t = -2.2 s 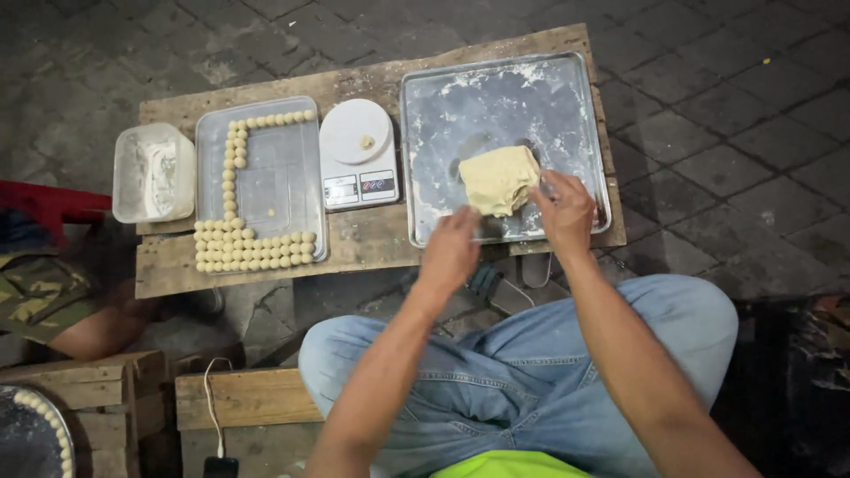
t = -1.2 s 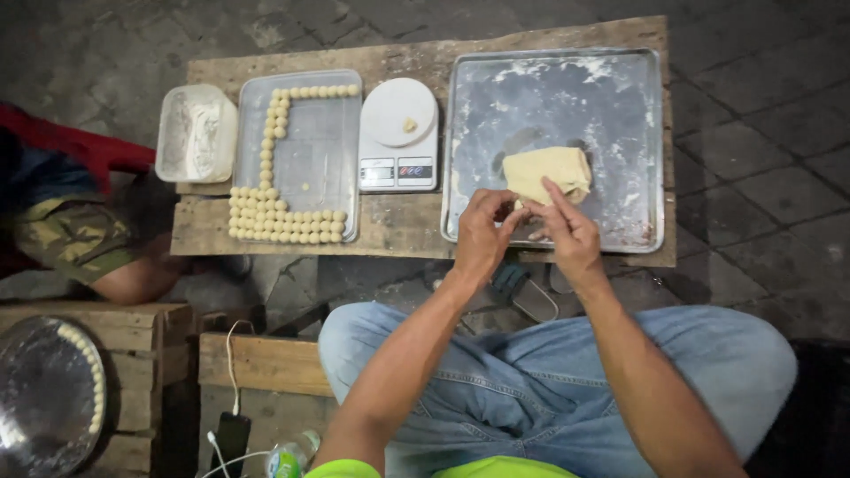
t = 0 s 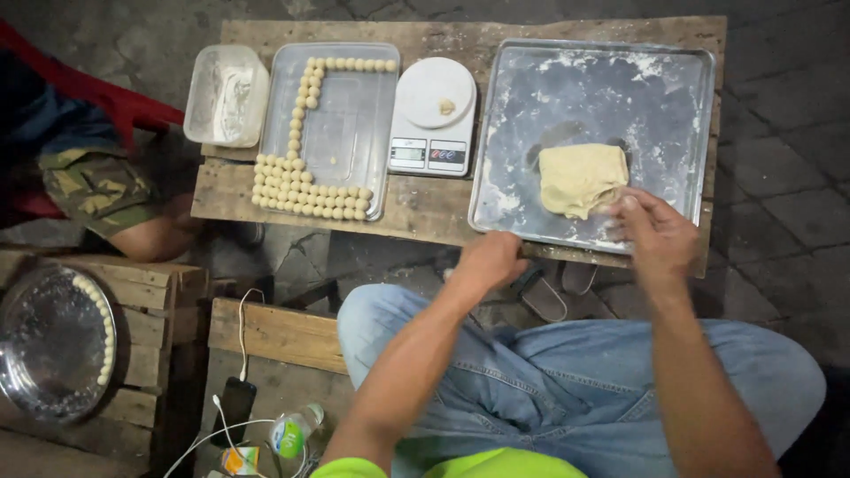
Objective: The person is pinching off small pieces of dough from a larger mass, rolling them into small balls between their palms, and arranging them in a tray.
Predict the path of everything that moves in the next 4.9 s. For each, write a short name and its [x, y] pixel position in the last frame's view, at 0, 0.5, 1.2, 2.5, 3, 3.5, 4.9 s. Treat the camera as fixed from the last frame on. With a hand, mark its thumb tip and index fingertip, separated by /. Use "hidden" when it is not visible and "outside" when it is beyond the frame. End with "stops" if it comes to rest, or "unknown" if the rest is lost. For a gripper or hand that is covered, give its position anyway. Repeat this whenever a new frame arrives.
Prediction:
small dough piece: [446, 106] [446, 106] [555, 175] [566, 184] [568, 199] [573, 186] hidden
left hand: [519, 263]/[509, 257] [446, 131]/[429, 121] [550, 175]/[553, 161] [574, 164]/[577, 172] [562, 176]/[563, 179] [573, 160]/[576, 180] [566, 155]/[583, 154]
right hand: [628, 204]/[626, 192] [608, 230]/[627, 214] [570, 189]/[579, 165] [573, 180]/[577, 174] [582, 187]/[584, 180] [575, 180]/[586, 169] [560, 192]/[570, 181]

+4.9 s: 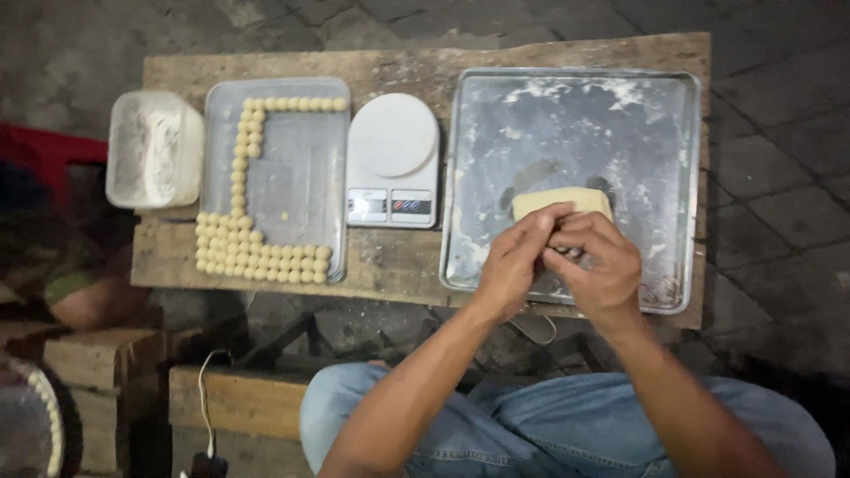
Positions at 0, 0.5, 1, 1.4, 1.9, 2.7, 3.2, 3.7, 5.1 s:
small dough piece: hidden hidden hidden hidden hidden hidden [381, 199] [234, 169] [255, 163]
left hand: [542, 214]/[562, 202] [500, 229]/[579, 221] [498, 241]/[568, 242] [418, 236]/[468, 168] [452, 231]/[495, 198] [483, 203]/[527, 204] [378, 212]/[380, 184] [240, 178]/[213, 151] [557, 300]/[558, 288]
right hand: [538, 250]/[549, 239] [493, 317]/[498, 258] [520, 260]/[529, 183] [497, 229]/[515, 134] [502, 215]/[521, 136] [481, 268]/[482, 201] [653, 301]/[647, 273] [660, 254]/[658, 221] [517, 247]/[541, 193]

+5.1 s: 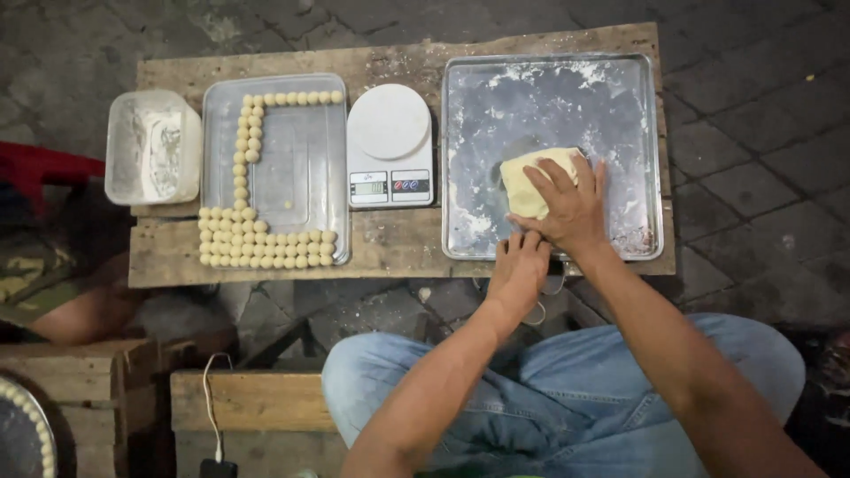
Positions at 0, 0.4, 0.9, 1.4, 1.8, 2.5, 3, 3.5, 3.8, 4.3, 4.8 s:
large dough mass: [542, 182] [538, 163] [536, 152] [545, 190] [543, 183] [548, 134] [585, 152] [568, 195] [579, 199] [589, 137] [577, 184]
square metal baking tray: [551, 157] [555, 150] [560, 142] [555, 149] [558, 159] [558, 150] [558, 154] [557, 154] [550, 155] [551, 154] [555, 162]
left hand: [540, 266]/[541, 254] [543, 257]/[545, 248] [540, 254]/[546, 243] [534, 254]/[537, 252] [540, 255]/[542, 259] [536, 254]/[540, 254] [535, 253]/[541, 254] [531, 250]/[540, 251] [534, 251]/[541, 257] [546, 265]/[544, 263] [537, 262]/[545, 264]
right hand: [506, 217]/[524, 168] [508, 150]/[537, 127] [519, 131]/[533, 102] [530, 220]/[534, 183] [526, 211]/[545, 163] [541, 121]/[555, 78] [577, 147]/[609, 132] [556, 205]/[555, 170] [546, 216]/[593, 174] [594, 105]/[618, 85] [556, 219]/[548, 198]

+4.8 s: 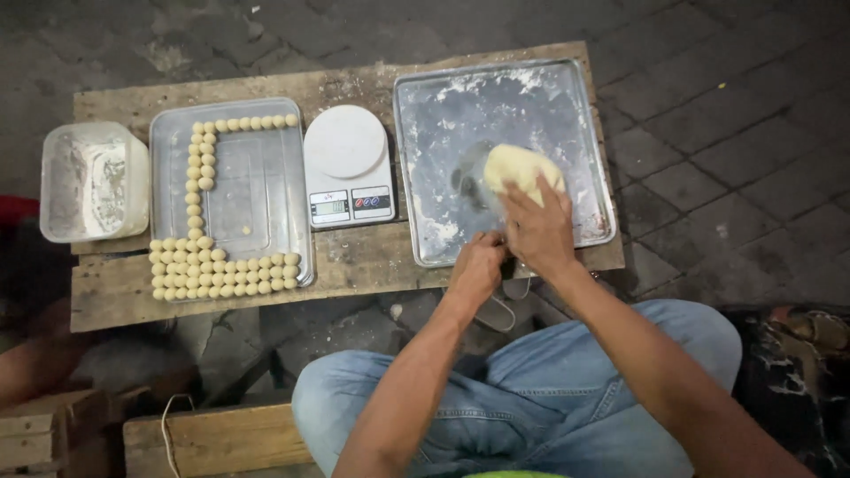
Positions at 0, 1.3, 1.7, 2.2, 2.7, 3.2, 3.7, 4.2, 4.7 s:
large dough mass: [522, 175] [489, 147] [475, 164] [435, 202] [468, 188] [477, 178] [458, 181] [462, 138] [452, 167]
left hand: [499, 258]/[506, 259] [509, 261]/[518, 261] [517, 263]/[517, 260] [520, 282]/[526, 261] [516, 271]/[517, 268] [508, 268]/[514, 267] [509, 264]/[513, 266] [507, 264]/[510, 257] [519, 268]/[518, 262]
right hand: [509, 213]/[499, 194] [465, 174]/[491, 117] [456, 163]/[486, 122] [403, 214]/[421, 172] [452, 171]/[467, 149] [465, 194]/[480, 147] [447, 222]/[445, 164] [424, 110]/[435, 99] [445, 192]/[444, 166]

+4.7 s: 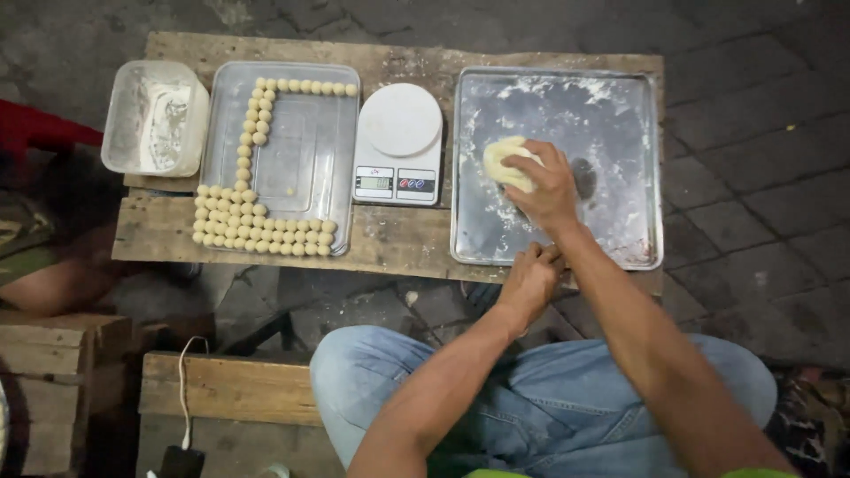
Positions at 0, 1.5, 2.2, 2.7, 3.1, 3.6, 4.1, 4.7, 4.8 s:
large dough mass: [513, 163] [537, 208] [546, 198] [546, 198] [549, 193] [550, 190] [557, 179] [540, 195] [540, 195]
small dough piece: hidden hidden hidden hidden hidden [601, 202] [587, 181] [411, 130] [414, 129]
square metal baking tray: [556, 167] [544, 191] [551, 178] stops
left hand: [564, 276]/[564, 269] [542, 287]/[552, 285] [554, 349]/[550, 347] [558, 337]/[558, 324] [573, 242]/[599, 207] [564, 225]/[587, 195] [584, 198]/[582, 178] [402, 141]/[405, 128] [403, 151]/[404, 127]
right hand: [504, 186]/[508, 160] [538, 246]/[545, 209] [596, 246]/[594, 248] [599, 240]/[604, 233] [584, 225]/[599, 210] [599, 210]/[609, 196] [610, 199]/[600, 177] [614, 199]/[603, 183] [614, 203]/[605, 186]

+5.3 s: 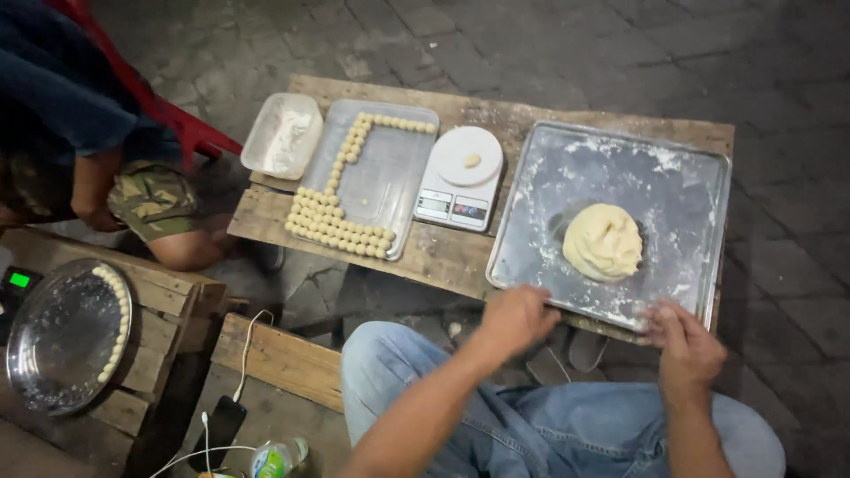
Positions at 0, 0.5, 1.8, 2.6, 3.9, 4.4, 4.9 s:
small dough piece: [471, 161] [471, 161] [567, 224] [579, 218] [584, 210] hidden hidden
left hand: [549, 315]/[541, 301] [533, 325]/[524, 319] [558, 220]/[553, 220] [567, 215]/[567, 217] [581, 220]/[577, 206] [570, 205]/[579, 198] [557, 238]/[585, 229]
right hand: [668, 313]/[663, 301] [653, 293]/[648, 281] [567, 237]/[570, 229] [582, 233]/[585, 230] [584, 226]/[590, 221] [560, 235]/[567, 229] [538, 234]/[581, 181]

